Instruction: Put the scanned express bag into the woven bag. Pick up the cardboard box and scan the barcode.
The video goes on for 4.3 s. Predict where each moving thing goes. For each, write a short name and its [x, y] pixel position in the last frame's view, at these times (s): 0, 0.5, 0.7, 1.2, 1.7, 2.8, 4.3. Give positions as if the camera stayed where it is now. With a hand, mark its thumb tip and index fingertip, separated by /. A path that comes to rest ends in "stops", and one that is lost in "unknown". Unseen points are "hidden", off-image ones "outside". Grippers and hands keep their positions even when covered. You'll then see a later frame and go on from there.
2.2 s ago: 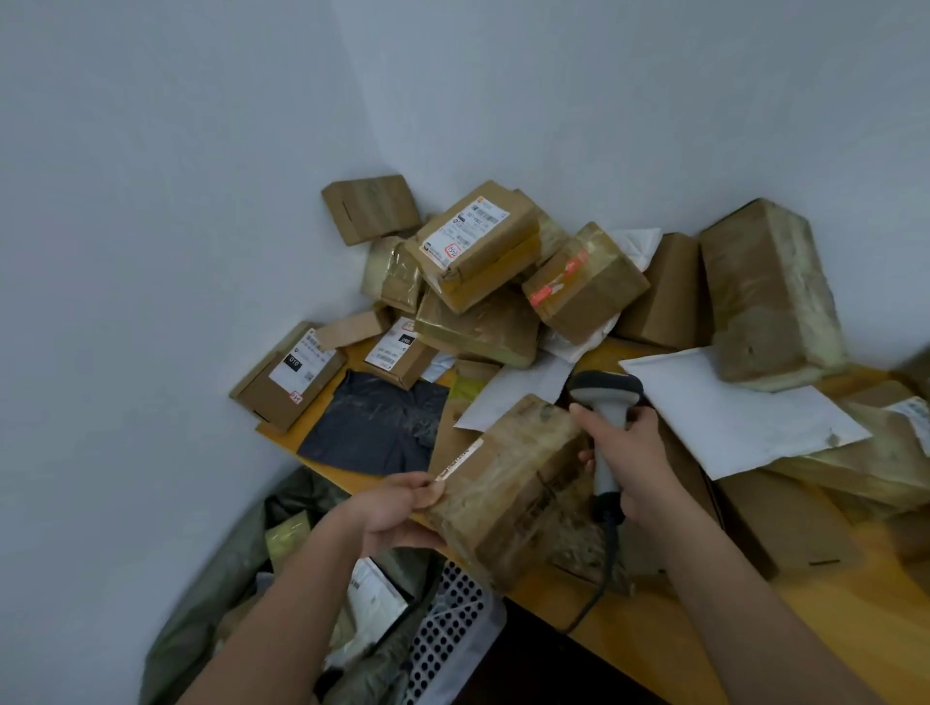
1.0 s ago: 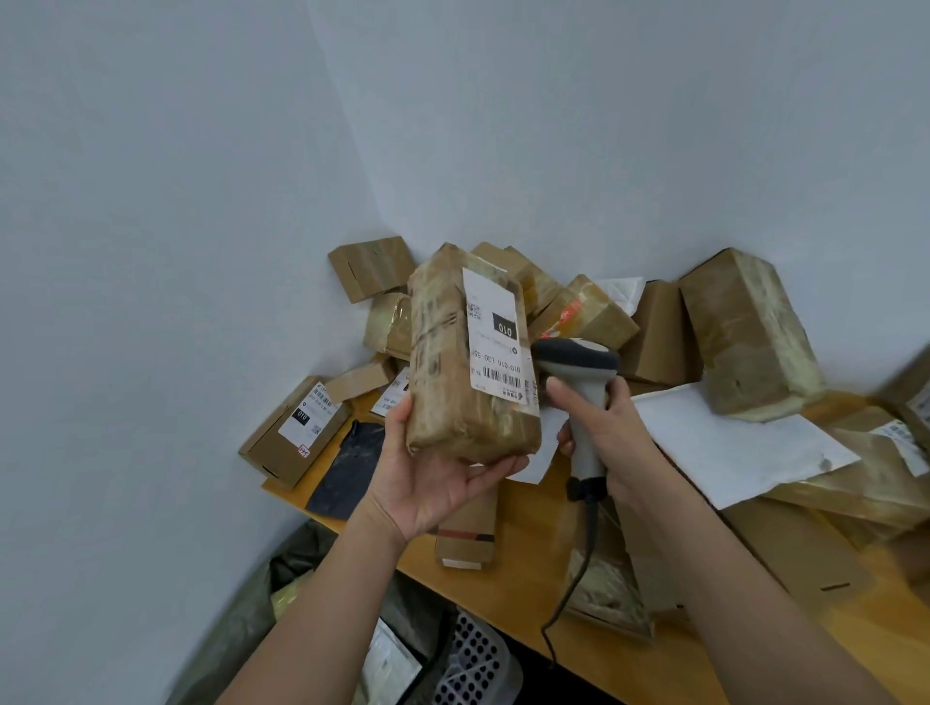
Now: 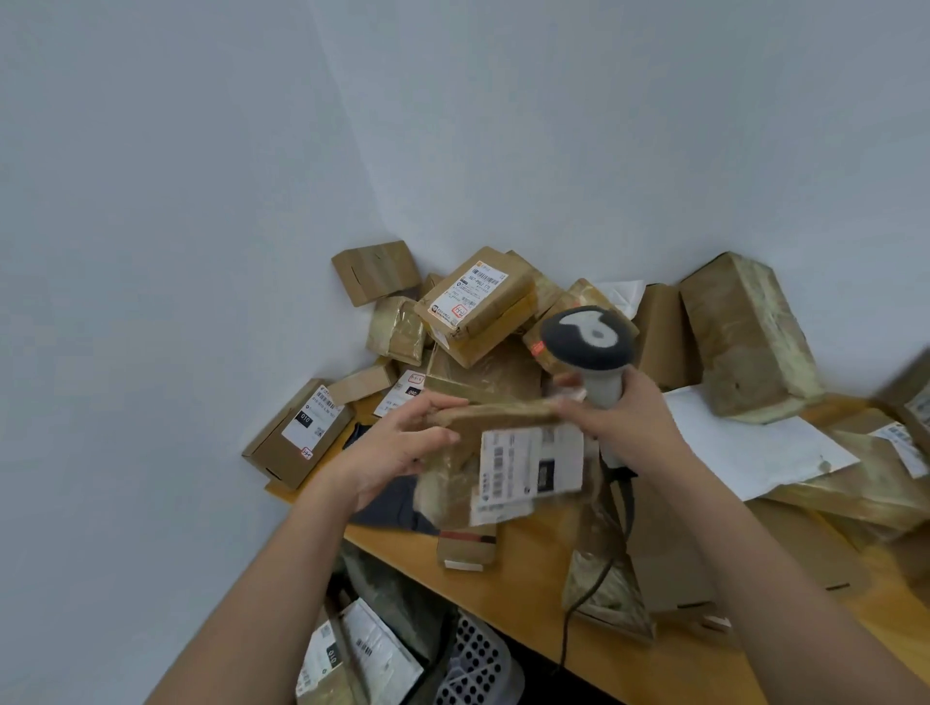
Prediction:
handheld barcode scanner: [596, 363] [556, 417] [590, 400] [590, 404] [532, 398] [471, 411] [331, 470]
tape-wrapped cardboard box with 010 label: [501, 465] [498, 490] [502, 446] [497, 434] [403, 445] [336, 490] [178, 612]
left hand: [464, 436]/[472, 407] [490, 454]/[499, 392] [472, 417]/[423, 356] [498, 518]/[477, 474] [432, 494]/[420, 508] [373, 515]/[361, 540] [262, 553]/[264, 566]
right hand: [549, 404]/[565, 377] [525, 481]/[533, 418] [536, 433]/[556, 410] [540, 407]/[555, 415] [513, 382]/[511, 411] [450, 391]/[451, 426] [311, 455]/[322, 483]

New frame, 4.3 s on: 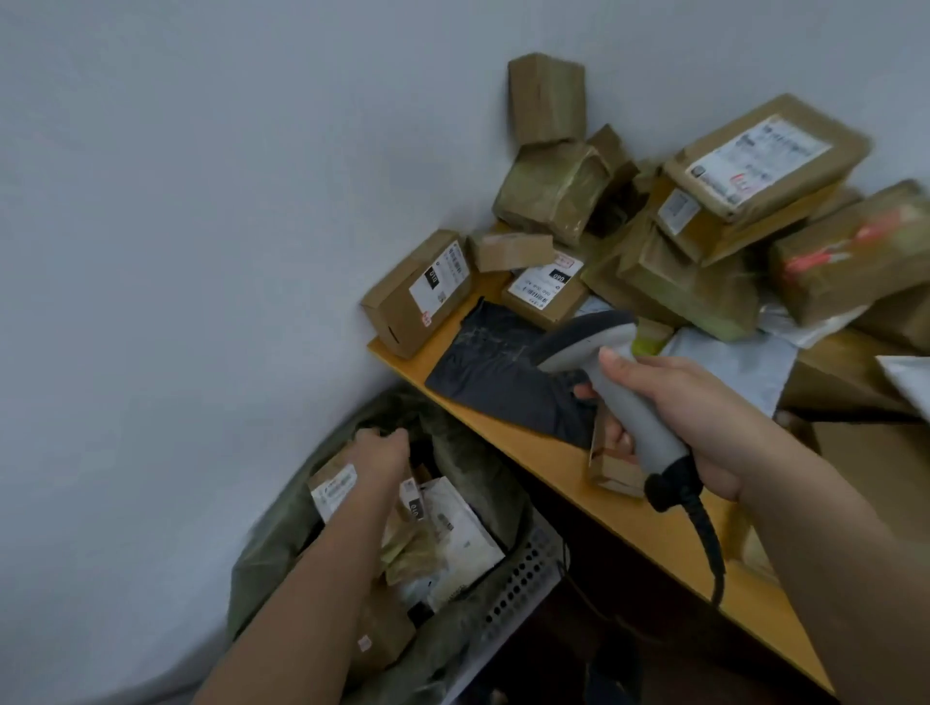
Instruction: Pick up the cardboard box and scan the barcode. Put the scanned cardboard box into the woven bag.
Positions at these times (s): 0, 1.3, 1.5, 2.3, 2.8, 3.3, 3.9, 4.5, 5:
handheld barcode scanner: [610, 371] outside outside outside outside outside outside [510, 435] [453, 514]
tape-wrapped cardboard box with 010 label: [346, 487] hidden hidden [369, 506] stops
cardboard box with yellow tape and red-stamped label: [756, 174] [757, 129] [804, 107] [785, 175] [636, 236] [599, 246] [539, 265] [316, 491] [310, 603]
left hand: [400, 429]/[390, 439] [748, 171]/[719, 188] [830, 162]/[735, 171] [777, 222]/[722, 219] [642, 267]/[614, 262] [608, 269]/[581, 269] [557, 283]/[523, 290] [330, 503]/[312, 528] [339, 603]/[276, 642]
right hand: [591, 344]/[577, 383] outside/[929, 170] outside/[872, 176] [907, 185]/[875, 192] outside/[920, 167] outside outside [508, 484]/[489, 443] [451, 559]/[437, 519]

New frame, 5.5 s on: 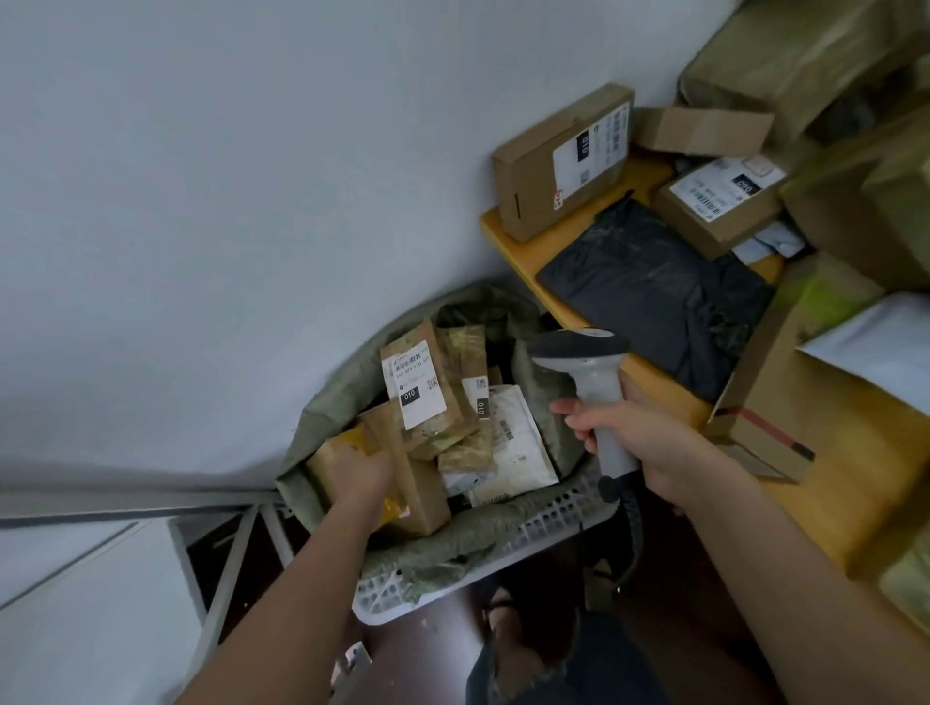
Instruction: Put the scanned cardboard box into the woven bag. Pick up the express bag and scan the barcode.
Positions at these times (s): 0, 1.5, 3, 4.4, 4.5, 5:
handheld barcode scanner: [593, 378] outside outside hidden hidden hidden
flat taped cardboard box with pale label: [901, 189] outside outside [776, 161] [772, 165] [714, 187]
left hand: [384, 448]/[354, 451] outside outside [823, 169]/[784, 167] [815, 173]/[779, 169] [743, 202]/[714, 194]
right hand: [566, 422]/[566, 380] outside outside unknown

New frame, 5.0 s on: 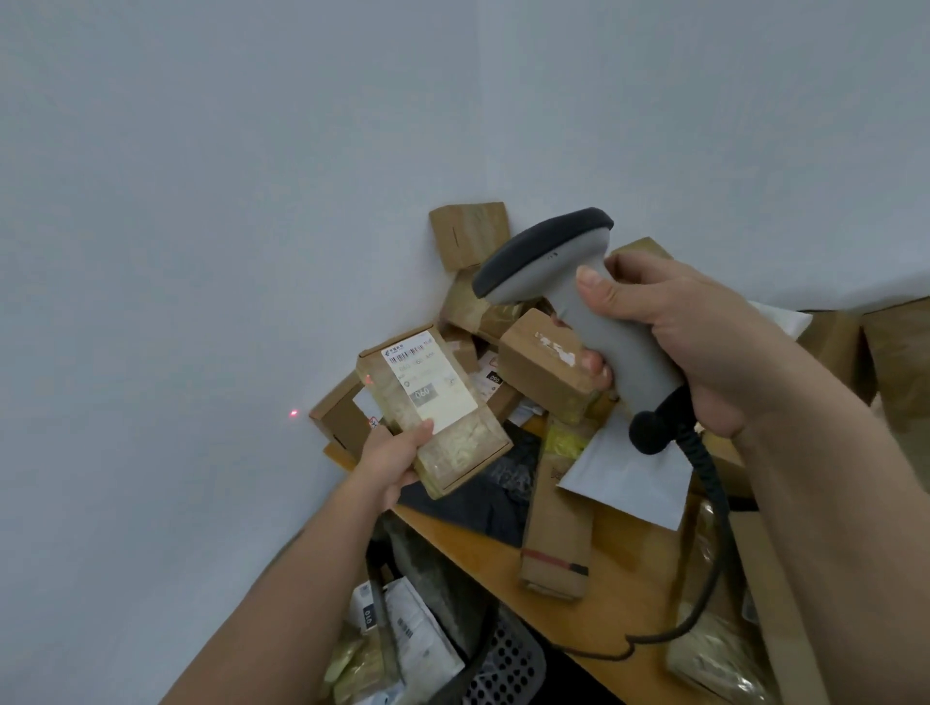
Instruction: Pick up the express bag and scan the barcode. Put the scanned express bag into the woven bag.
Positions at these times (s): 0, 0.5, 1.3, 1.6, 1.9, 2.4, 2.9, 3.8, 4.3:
handheld barcode scanner: [578, 294] [327, 401] [453, 624] [446, 619] [447, 611] [443, 618] [449, 621] [431, 622] [416, 610]
flat taped cardboard box with pale label: [433, 410] [175, 552] [223, 644] [252, 636] [251, 637] [240, 639] [229, 664] [280, 687] [280, 687]
green woven bag: [414, 603] [414, 603] [414, 603] [414, 603] [414, 603] [414, 603] [414, 603] [340, 688] [349, 689]
left hand: [435, 425]/[425, 419] [293, 510]/[287, 504] [274, 683]/[274, 693] [274, 687]/[285, 682] [273, 686]/[284, 680] [288, 666]/[286, 664] [319, 670]/[294, 666] outside outside
right hand: [565, 270]/[556, 281] [297, 386]/[315, 383] [441, 674]/[456, 633] [446, 654]/[448, 642] [450, 646]/[447, 637] [441, 660]/[435, 647] [449, 673]/[430, 645] [430, 661]/[430, 623] [399, 656]/[407, 624]

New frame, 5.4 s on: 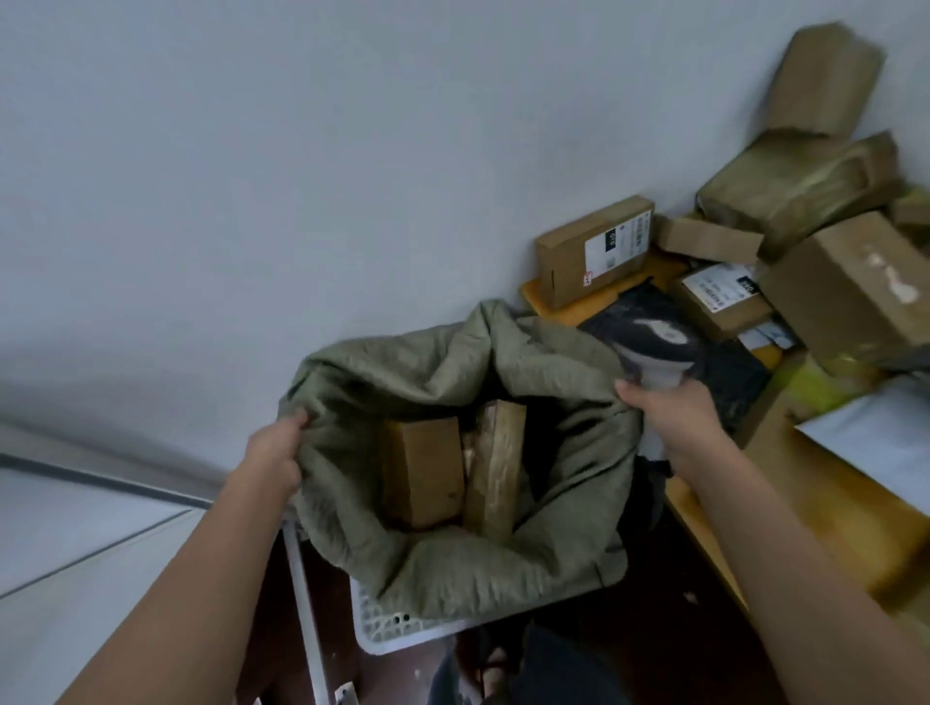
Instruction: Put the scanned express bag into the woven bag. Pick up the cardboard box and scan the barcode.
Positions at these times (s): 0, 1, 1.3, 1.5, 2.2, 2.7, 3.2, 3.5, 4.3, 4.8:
handheld barcode scanner: [657, 360] [672, 393] [688, 409] [689, 396] [638, 429] [644, 426] [660, 433] [668, 435] [593, 468] [600, 478]
green woven bag: [462, 458] [473, 454] [472, 469] [463, 452] [481, 480] [468, 499] [480, 495] [497, 478] [504, 493] [490, 501]
left hand: [303, 406]/[310, 418] [308, 429]/[304, 439] [264, 380]/[279, 379] [264, 369]/[273, 378] [412, 498]/[441, 443] [370, 549]/[369, 544] [483, 476]/[461, 459] [454, 342]/[459, 327] [479, 346]/[472, 323] [440, 474]/[412, 446]
right hand: [613, 376]/[623, 377] [634, 409]/[643, 409] [646, 423]/[655, 420] [645, 410]/[654, 408] [613, 453]/[624, 453] [622, 452]/[633, 449] [633, 457]/[645, 457] [643, 459]/[656, 463] [592, 502]/[595, 465] [605, 519]/[600, 487]

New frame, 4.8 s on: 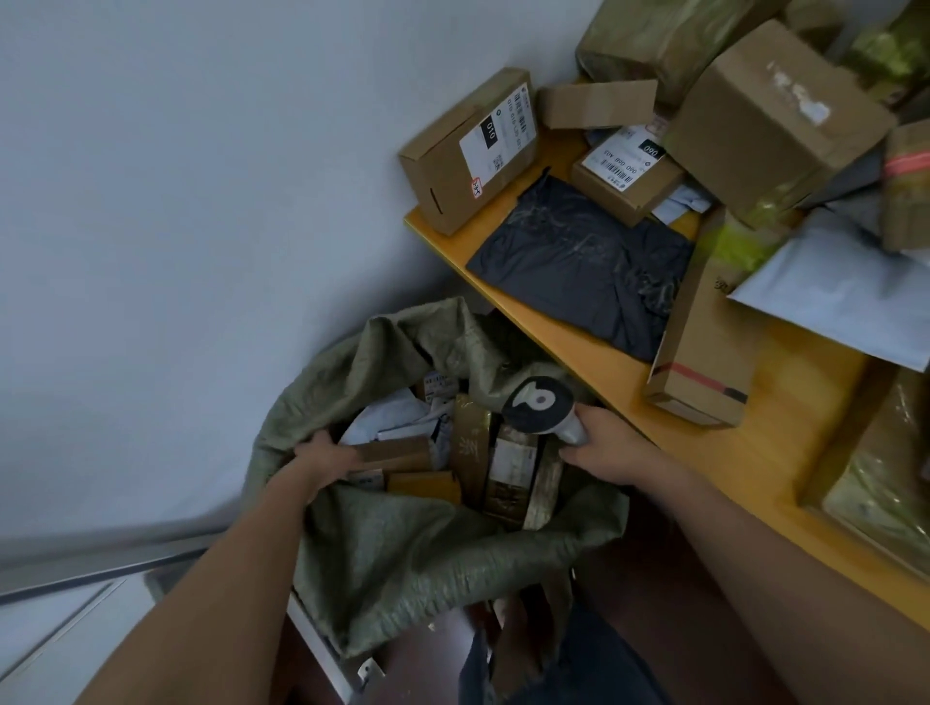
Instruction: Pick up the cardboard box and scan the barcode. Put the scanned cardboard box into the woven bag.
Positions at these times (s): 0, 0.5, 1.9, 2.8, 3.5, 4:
handheld barcode scanner: [545, 410] [770, 353] outside outside outside hidden
green woven bag: [433, 472] [496, 488] [752, 425] stops
small white express bag: [843, 288] [843, 288] [902, 184] outside [769, 49] [687, 79]
left hand: [373, 458]/[337, 434] [442, 332]/[445, 355] outside outside/[804, 132] [909, 74]/[917, 29] [773, 104]/[781, 57]
right hand: [559, 453]/[548, 418] [737, 397]/[750, 354] outside outside outside unknown

